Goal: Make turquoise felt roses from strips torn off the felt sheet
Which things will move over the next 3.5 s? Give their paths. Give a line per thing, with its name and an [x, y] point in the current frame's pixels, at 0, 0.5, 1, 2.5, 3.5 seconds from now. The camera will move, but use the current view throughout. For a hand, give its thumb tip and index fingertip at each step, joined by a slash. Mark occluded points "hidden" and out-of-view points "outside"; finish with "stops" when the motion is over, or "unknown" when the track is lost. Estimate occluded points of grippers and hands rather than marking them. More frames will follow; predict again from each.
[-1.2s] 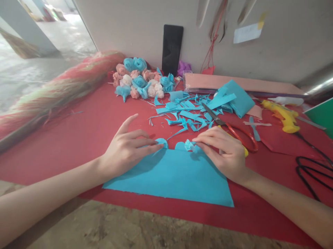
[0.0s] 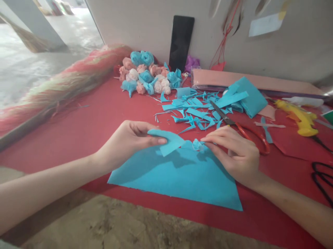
turquoise rose on a thin stem: [197, 145] [192, 184] [184, 196] [178, 202] [177, 203]
turquoise rounded petal: [168, 141] [172, 152] [173, 157] [175, 179] [172, 183]
left hand: [167, 140]/[164, 141] [175, 155]/[174, 155] [170, 152]/[172, 139] [173, 175]/[175, 185] [170, 178]/[173, 190]
right hand: [206, 143]/[201, 147] [212, 174]/[198, 179] [202, 194]/[187, 195] [194, 198]/[179, 193] [196, 200]/[177, 195]

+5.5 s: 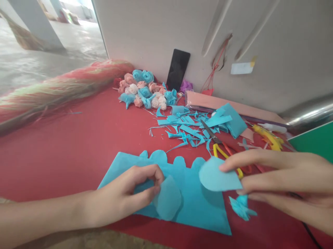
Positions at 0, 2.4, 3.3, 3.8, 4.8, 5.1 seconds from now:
turquoise rose on a thin stem: [241, 207] [208, 232] outside outside outside outside
turquoise rounded petal: [219, 176] hidden [231, 225] [231, 231] [199, 229] [199, 230]
turquoise rounded petal: [168, 198] [178, 167] hidden hidden [176, 159] [176, 159]
left hand: [156, 187]/[158, 195] [168, 169]/[170, 175] [195, 159]/[193, 165] [202, 166]/[198, 168] [147, 148]/[143, 149] [140, 146]/[133, 149]
right hand: [221, 182]/[209, 177] [218, 214]/[207, 230] [248, 236]/[265, 246] [243, 238]/[264, 248] [214, 239]/outside [212, 236]/[208, 247]

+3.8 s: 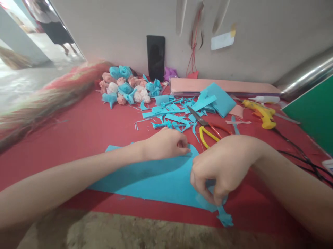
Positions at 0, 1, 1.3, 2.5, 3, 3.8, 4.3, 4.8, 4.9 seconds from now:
turquoise rose on a thin stem: [225, 218] [194, 221] [194, 220] [194, 220] [194, 221] [194, 220] [193, 221] [190, 219] [167, 207]
turquoise rounded petal: [207, 201] [182, 203] [183, 204] [183, 204] [183, 204] [183, 205] [182, 204] [179, 201] [161, 190]
left hand: [187, 150]/[185, 152] [129, 142]/[127, 144] [123, 141]/[119, 145] [132, 149]/[138, 148] [132, 150]/[133, 150] [129, 148]/[132, 152] [119, 148]/[122, 147] [113, 147]/[113, 148] [113, 140]/[114, 143]
right hand: [218, 205]/[232, 209] [195, 209]/[192, 218] [193, 207]/[190, 216] [193, 210]/[193, 218] [193, 210]/[191, 218] [193, 211]/[193, 218] [193, 210]/[190, 215] [186, 208]/[185, 214] [168, 197]/[168, 204]

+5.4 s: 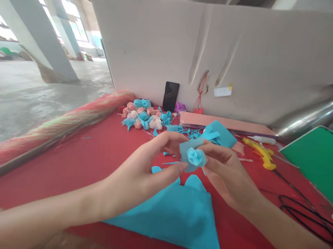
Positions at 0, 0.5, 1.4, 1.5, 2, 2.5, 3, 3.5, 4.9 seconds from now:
turquoise rose on a thin stem: [196, 157] [205, 144] [204, 147] [199, 154] [193, 161] [196, 162] [194, 160] [198, 166] [199, 171]
turquoise rounded petal: [188, 152] [194, 145] [187, 137] [185, 133] [190, 147] [194, 151] [192, 150] [195, 153] [196, 157]
left hand: [186, 164]/[193, 150] [186, 146]/[184, 150] [188, 147]/[189, 143] [183, 143]/[184, 142] [187, 159]/[194, 168] [194, 164]/[206, 169] [194, 165]/[202, 168] [194, 169]/[204, 171] [194, 170]/[210, 179]
right hand: [198, 155]/[197, 155] [204, 146]/[202, 146] [206, 148]/[208, 145] [202, 152]/[204, 149] [191, 159]/[188, 153] [190, 159]/[186, 157] [191, 159]/[187, 159] [193, 163]/[189, 160] [193, 164]/[190, 165]

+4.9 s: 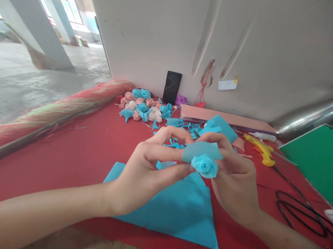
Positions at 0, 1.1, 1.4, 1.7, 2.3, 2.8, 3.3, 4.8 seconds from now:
turquoise rose on a thin stem: [204, 166] [198, 151] [199, 153] [198, 155] [201, 144] [199, 144] [203, 147] [202, 148]
turquoise rounded petal: [201, 151] [194, 142] [195, 143] [195, 144] [191, 142] [189, 142] [193, 149] [190, 160]
left hand: [198, 165]/[219, 176] [195, 157]/[202, 165] [197, 160]/[200, 171] [197, 162]/[204, 170] [198, 147]/[200, 151] [202, 159]/[196, 149] [194, 155]/[188, 154] [196, 155]/[197, 160]
right hand: [197, 158]/[195, 159] [195, 153]/[191, 157] [192, 158]/[188, 156] [194, 157]/[187, 158] [198, 152]/[193, 145] [195, 152]/[192, 144] [195, 157]/[192, 150] [197, 159]/[193, 152]

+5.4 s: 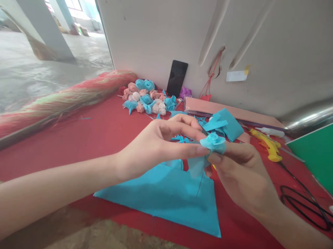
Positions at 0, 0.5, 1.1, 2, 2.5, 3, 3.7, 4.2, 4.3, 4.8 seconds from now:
turquoise rose on a thin stem: [213, 143] [211, 142] [212, 144] [213, 151] [211, 144] [220, 139] [213, 147] [228, 170] [231, 174] [226, 136]
turquoise rounded petal: [198, 164] [197, 153] [191, 159] [193, 172] [198, 166] [203, 150] [203, 140] [217, 154] [216, 158] [209, 145]
left hand: [207, 149]/[215, 151] [202, 148]/[212, 150] [205, 150]/[211, 150] [204, 157]/[210, 158] [204, 152]/[209, 152] unknown
right hand: [212, 155]/[208, 144] [208, 150]/[204, 140] [194, 154]/[197, 144] [211, 163]/[210, 156] [208, 154]/[207, 152] [214, 149]/[215, 154] [200, 152]/[203, 147] [205, 164]/[208, 154] [206, 167]/[208, 155] [215, 147]/[207, 146]

